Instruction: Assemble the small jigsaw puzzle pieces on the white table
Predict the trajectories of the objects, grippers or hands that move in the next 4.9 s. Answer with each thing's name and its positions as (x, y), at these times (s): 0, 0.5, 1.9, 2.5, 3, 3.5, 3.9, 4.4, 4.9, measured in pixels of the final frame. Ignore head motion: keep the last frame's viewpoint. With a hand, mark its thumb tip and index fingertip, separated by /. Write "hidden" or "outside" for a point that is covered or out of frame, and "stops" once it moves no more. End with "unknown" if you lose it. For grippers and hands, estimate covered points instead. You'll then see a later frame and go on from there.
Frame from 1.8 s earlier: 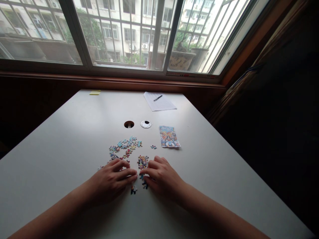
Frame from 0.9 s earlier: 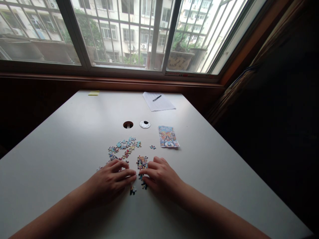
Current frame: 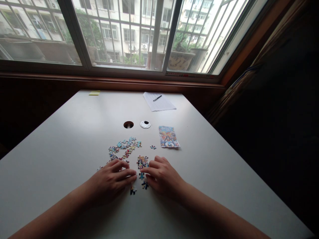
left hand: (128, 181)/(139, 178) (128, 181)/(139, 178) (128, 180)/(139, 178) (128, 181)/(139, 178) (128, 180)/(139, 178) (127, 181)/(139, 178) (125, 176)/(134, 173) (111, 164)/(108, 174) (101, 157)/(96, 169)
right hand: (147, 177)/(140, 173) (145, 178)/(144, 178) (142, 179)/(143, 175) (144, 177)/(144, 176) (144, 176)/(144, 176) (147, 173)/(147, 173) (153, 164)/(156, 171) (152, 162)/(156, 172) (154, 159)/(153, 162)

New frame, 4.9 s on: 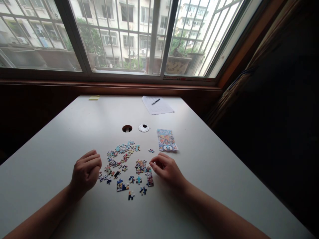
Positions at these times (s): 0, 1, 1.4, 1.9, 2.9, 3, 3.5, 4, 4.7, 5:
left hand: (99, 162)/(94, 174) (97, 163)/(92, 174) (95, 160)/(91, 171) (110, 156)/(116, 154) (121, 152)/(132, 153) (121, 152)/(132, 155) (122, 154)/(129, 157) (122, 153)/(125, 156) (123, 156)/(126, 157) (123, 156)/(124, 158)
right hand: (152, 163)/(151, 166) (153, 165)/(153, 167) (154, 163)/(154, 166) (154, 162)/(154, 165) (153, 161)/(154, 164) (155, 159)/(155, 162) stops

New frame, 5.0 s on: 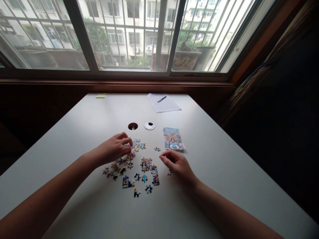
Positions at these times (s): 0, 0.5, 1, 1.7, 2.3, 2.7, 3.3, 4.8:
blue multicolored puzzle piece: (157, 149) (157, 149) (157, 149) (157, 149) (157, 149) (157, 149) (158, 153) (157, 156)
left hand: (129, 153)/(130, 155) (129, 154)/(130, 155) (128, 153)/(129, 155) (96, 141)/(96, 140) (96, 142)/(96, 141) (97, 142)/(97, 142) (98, 143)/(99, 143) (101, 145)/(102, 144)
right hand: (161, 157)/(161, 159) (162, 157)/(161, 160) (162, 157)/(162, 160) (178, 144)/(176, 144) (169, 150)/(166, 150) (164, 155)/(159, 149) (164, 155)/(160, 152) (161, 156)/(160, 155)

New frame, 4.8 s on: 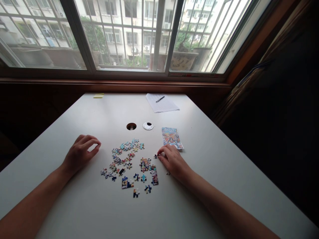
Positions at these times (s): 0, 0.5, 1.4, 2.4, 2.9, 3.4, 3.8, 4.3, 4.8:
blue multicolored puzzle piece: (156, 156) (156, 156) (143, 170) (144, 171) (144, 170) (144, 170) (144, 170) hidden hidden
left hand: (99, 146)/(100, 145) (99, 146)/(100, 145) (129, 174)/(138, 170) (133, 178)/(143, 172) (134, 179)/(143, 174) (134, 178)/(144, 174) (134, 179)/(145, 174) stops
right hand: (160, 156)/(158, 155) (160, 157)/(160, 155) (147, 169)/(145, 170) (149, 167)/(148, 168) (150, 175)/(145, 174) (150, 175)/(144, 172) (150, 175)/(144, 172) (146, 182)/(147, 178) (146, 179)/(147, 178)

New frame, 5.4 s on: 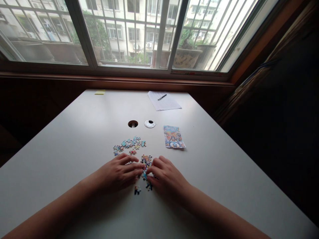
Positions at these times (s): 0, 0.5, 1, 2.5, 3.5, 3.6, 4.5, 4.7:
left hand: (136, 178)/(145, 173) (136, 177)/(145, 173) (136, 177)/(145, 173) (136, 177)/(146, 174) (136, 177)/(146, 174) (136, 177)/(146, 174) (133, 177)/(143, 172) (128, 167)/(138, 163)
right hand: (148, 175)/(148, 175) (148, 175)/(149, 176) (148, 174)/(148, 173) (149, 177)/(149, 178) (149, 177)/(149, 177) (149, 177)/(149, 177) (163, 155)/(160, 156) (165, 152)/(161, 152)

